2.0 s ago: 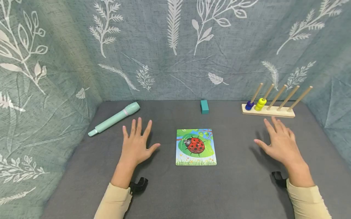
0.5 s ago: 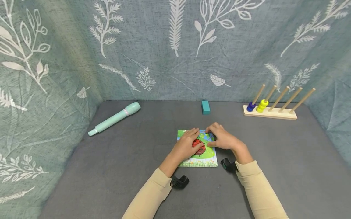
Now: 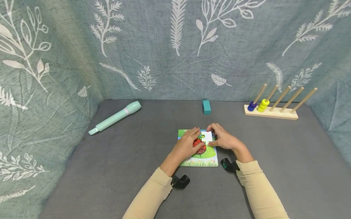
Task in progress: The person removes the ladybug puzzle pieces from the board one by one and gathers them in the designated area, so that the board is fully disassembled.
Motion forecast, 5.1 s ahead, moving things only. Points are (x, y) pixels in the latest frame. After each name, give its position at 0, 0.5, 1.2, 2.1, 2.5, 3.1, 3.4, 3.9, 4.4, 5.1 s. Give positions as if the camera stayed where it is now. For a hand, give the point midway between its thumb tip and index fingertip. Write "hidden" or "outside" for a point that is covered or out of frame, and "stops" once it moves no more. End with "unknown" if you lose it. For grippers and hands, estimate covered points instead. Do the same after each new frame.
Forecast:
blue and green corner puzzle piece: (207, 136) (207, 135) (219, 132) (276, 135) (280, 138) stops
right hand: (199, 137) (200, 136) (213, 130) (267, 133) (272, 136) (273, 135) (269, 132) (234, 129) (201, 132) (191, 136)

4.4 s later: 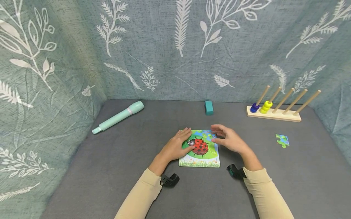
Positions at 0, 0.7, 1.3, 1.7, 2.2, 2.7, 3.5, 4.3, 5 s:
blue, green and red edge puzzle piece: (198, 136) (198, 136) (198, 135) (198, 135) (204, 132) (224, 130) (257, 132) (261, 135) (260, 136)
right hand: (203, 132) (194, 136) (193, 137) (192, 135) (198, 132) (218, 128) (251, 132) stops

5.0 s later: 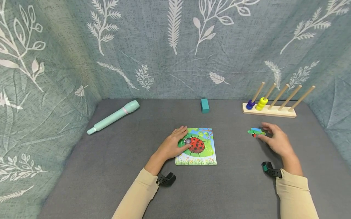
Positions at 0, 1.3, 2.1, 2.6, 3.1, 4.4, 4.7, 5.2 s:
green corner puzzle piece: hidden (183, 135) (183, 135) (183, 135) (184, 135) (199, 131) (215, 131) (235, 130)
right hand: (250, 129) (195, 131) (179, 135) (180, 134) (179, 135) (194, 130) (210, 130) (229, 128)

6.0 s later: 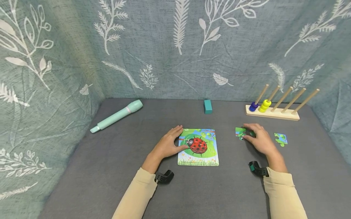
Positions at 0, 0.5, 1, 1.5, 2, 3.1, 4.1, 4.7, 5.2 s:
red and lime edge puzzle piece: (208, 147) (208, 147) (208, 147) (208, 147) (208, 146) (241, 143) (284, 152) stops
right hand: (235, 130) (217, 138) (203, 145) (203, 146) (203, 145) (236, 141) (277, 149) (277, 151) (273, 145)

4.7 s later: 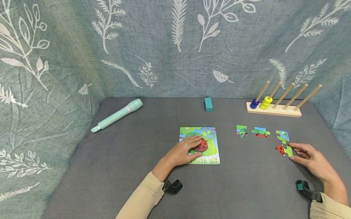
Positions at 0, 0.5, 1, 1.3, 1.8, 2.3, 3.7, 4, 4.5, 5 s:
red black-spotted puzzle piece: (199, 147) (199, 147) (199, 147) (199, 147) (199, 147) (199, 145) (212, 139) (233, 141) (261, 144) (264, 148)
left hand: (195, 146) (194, 146) (186, 145) stops
right hand: (278, 148) (274, 143) (236, 140) (209, 142) (193, 142) (193, 145) (207, 138) (227, 139) (253, 144) (257, 145)

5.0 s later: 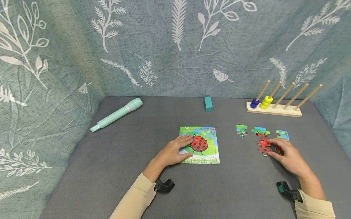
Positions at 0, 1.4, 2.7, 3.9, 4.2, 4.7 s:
green ladybug-face puzzle piece: hidden hidden (189, 145) (188, 144) (188, 143) (201, 138)
right hand: (257, 145) (245, 143) (185, 142) (183, 143) (184, 142) (196, 138)

